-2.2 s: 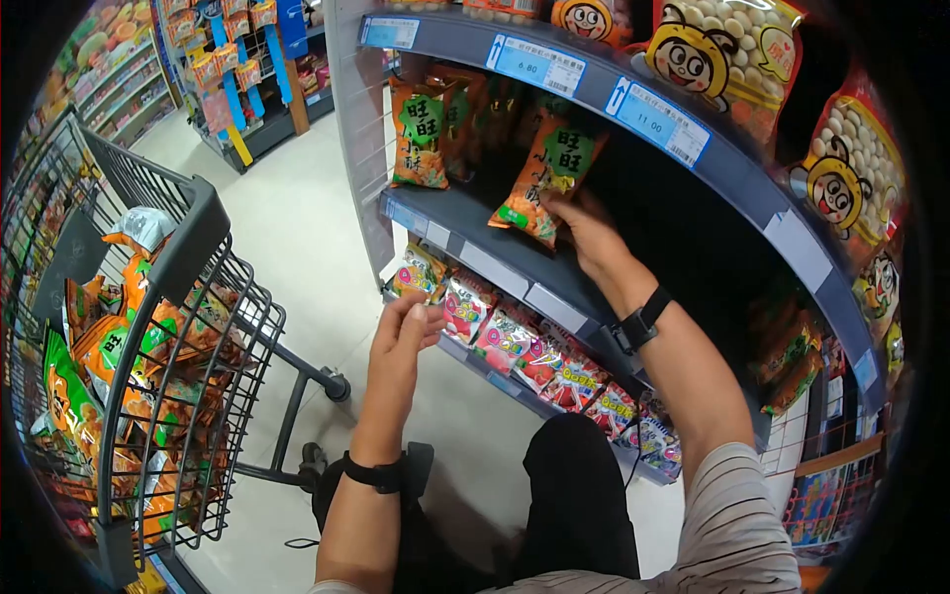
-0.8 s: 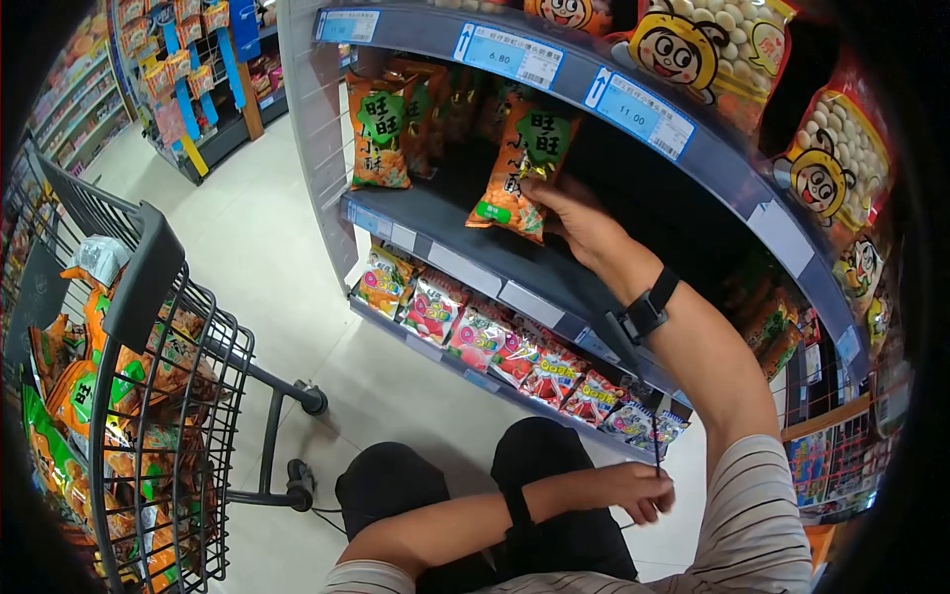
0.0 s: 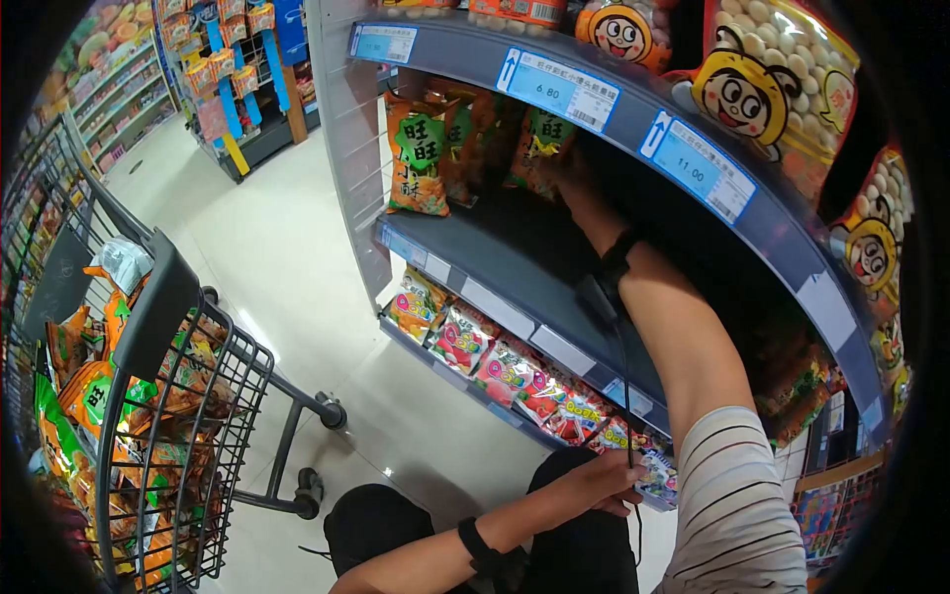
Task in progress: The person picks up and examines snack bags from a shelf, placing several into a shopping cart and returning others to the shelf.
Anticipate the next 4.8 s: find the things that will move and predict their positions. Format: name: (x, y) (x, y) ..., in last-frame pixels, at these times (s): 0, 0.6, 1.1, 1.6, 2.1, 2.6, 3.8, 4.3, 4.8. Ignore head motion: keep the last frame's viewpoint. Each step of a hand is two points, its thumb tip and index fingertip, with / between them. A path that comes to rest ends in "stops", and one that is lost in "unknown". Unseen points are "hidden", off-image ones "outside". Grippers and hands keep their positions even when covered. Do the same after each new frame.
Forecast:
green snack bag: (62, 443) (62, 443) (62, 443) (62, 443) (62, 443) (68, 448) (49, 391) hidden (677, 558)
orange snack bag: hidden hidden (49, 378) (49, 378) (49, 378) (49, 378) (33, 290) hidden (747, 401)
left hand: (635, 468)/(645, 466) (615, 460)/(621, 461) (564, 461)/(558, 448) unknown
right hand: (537, 159)/(545, 137) (540, 163)/(546, 147) (473, 274)/(451, 254) (418, 406)/(392, 389) (422, 441)/(396, 425) (485, 448)/(457, 438) (494, 458)/(473, 457) (553, 448)/(522, 444) (703, 378)/(657, 342)

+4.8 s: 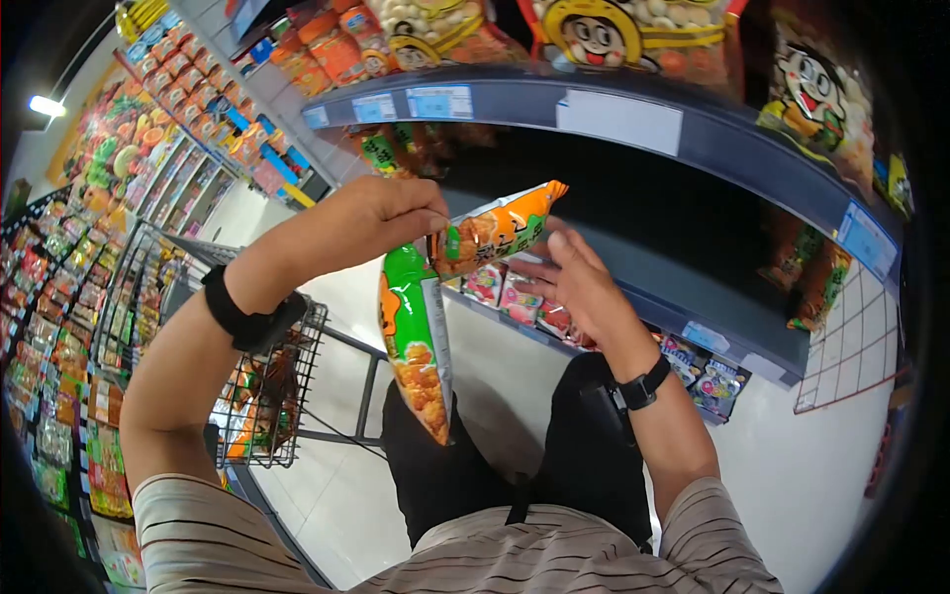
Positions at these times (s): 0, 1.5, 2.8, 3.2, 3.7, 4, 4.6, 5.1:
green snack bag: (416, 339) (525, 221) (577, 231) stops
orange snack bag: (497, 229) (746, 317) (823, 298) (826, 314) stops
left hand: (438, 224)/(433, 224) (512, 155)/(511, 141) (817, 324)/(809, 293) (816, 334)/(802, 308) (808, 322)/(794, 305) (785, 257)/(769, 239) (742, 292)/(730, 267) (551, 247)/(524, 230)
right hand: (554, 235)/(537, 223) (795, 328)/(789, 327) (818, 404)/(820, 384) (807, 404)/(819, 382) (801, 384)/(819, 360) (800, 393)/(814, 369) (762, 379)/(764, 361) (649, 279)/(646, 260)

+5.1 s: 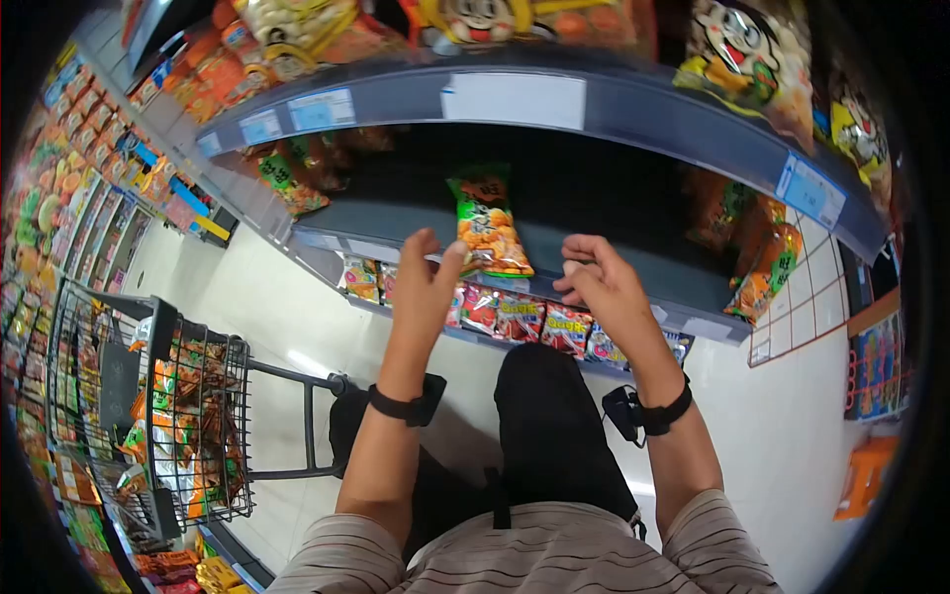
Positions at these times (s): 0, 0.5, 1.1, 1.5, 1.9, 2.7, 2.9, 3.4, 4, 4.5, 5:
green snack bag: (487, 223) (478, 223) (394, 219) (340, 211) (342, 189) (352, 141) (351, 136) (353, 129) (248, 204) (248, 204) hidden
left hand: (461, 247)/(431, 232) (457, 245)/(437, 230) (381, 282)/(368, 254) (314, 289)/(320, 273) (320, 298)/(332, 284) (335, 318)/(342, 304) (342, 320)/(346, 307) (346, 324)/(347, 309) (347, 322)/(349, 314) (316, 384)/(324, 369) (182, 542)/(183, 530)
right hand: (570, 264)/(565, 244) (492, 215)/(499, 233) (376, 251)/(400, 238) (330, 243)/(346, 230) (330, 210)/(348, 201) (346, 158)/(356, 146) (347, 151)/(356, 137) (355, 151)/(360, 135) (247, 252)/(256, 233) (188, 358)/(177, 338) (189, 398)/(173, 380)

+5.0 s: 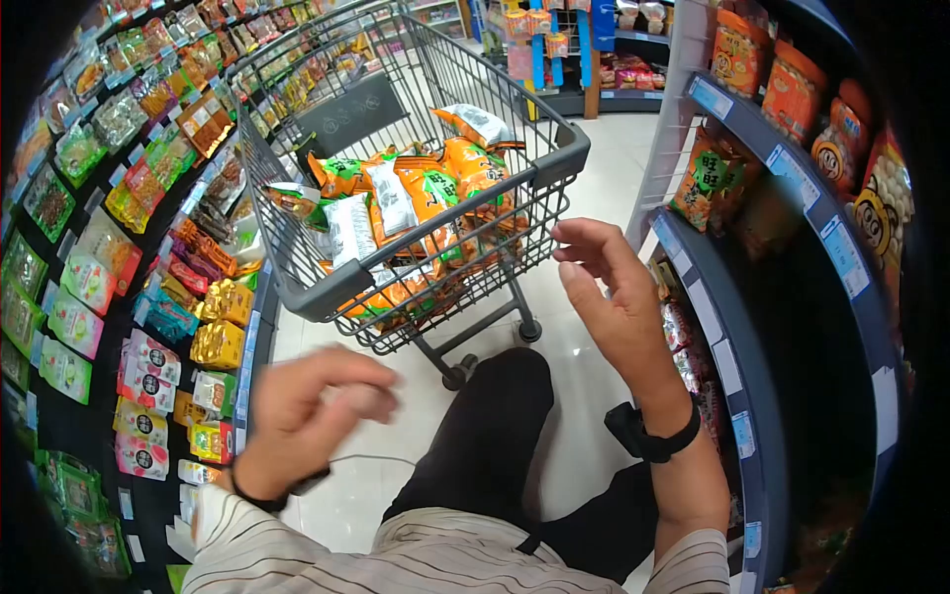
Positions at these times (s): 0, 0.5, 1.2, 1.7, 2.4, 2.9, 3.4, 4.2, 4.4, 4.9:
orange snack bag: (341, 174) (341, 174) (341, 174) (341, 172) outside (698, 367) (752, 438) (780, 453) (781, 408) (753, 326)
green snack bag: (294, 200) (294, 200) hidden hidden (367, 6) (691, 425) (755, 414) (788, 392) stops
left hand: (367, 386)/(388, 376) (286, 194)/(304, 132) (299, 217)/(331, 187) (308, 196)/(323, 182) (290, 2)/outside (623, 465)/(723, 371) (742, 409)/(758, 365) (789, 347)/(777, 315) (778, 378)/(762, 367) (764, 355)/(756, 340)
right hand: (567, 268)/(563, 230) (571, 293)/(571, 254) (566, 310)/(562, 280) (587, 330)/(575, 314) (655, 336)/(645, 308) (753, 408)/(720, 363) (757, 481)/(757, 449) (778, 488)/(777, 463) (780, 444)/(779, 420) (763, 407)/(765, 380)

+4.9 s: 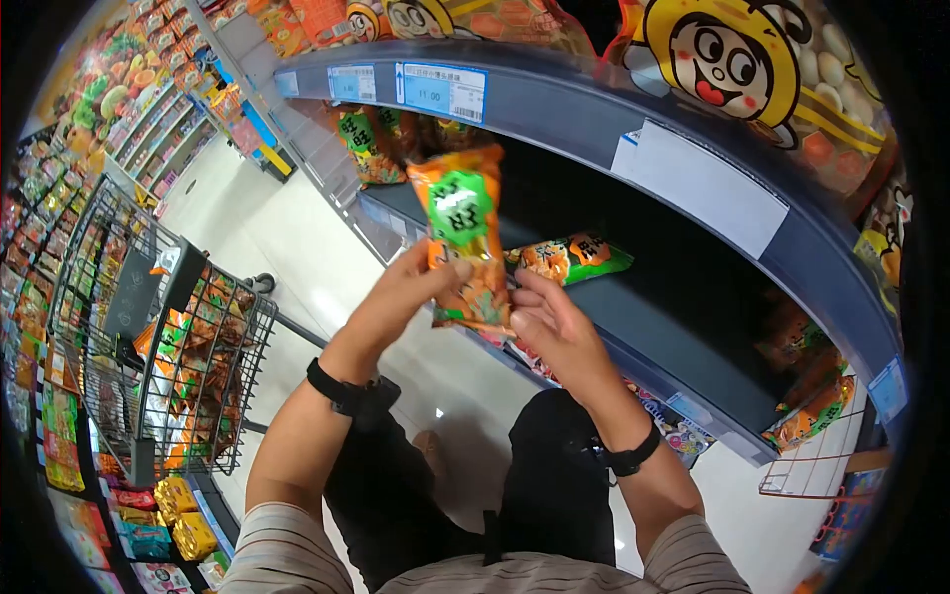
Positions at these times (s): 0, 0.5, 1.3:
orange snack bag: (463, 238) (421, 155) (432, 148)
left hand: (467, 266)/(470, 250) (421, 163)/(417, 148) (450, 189)/(443, 168)
right hand: (514, 316)/(516, 278) (536, 321)/(529, 294) (549, 332)/(538, 315)

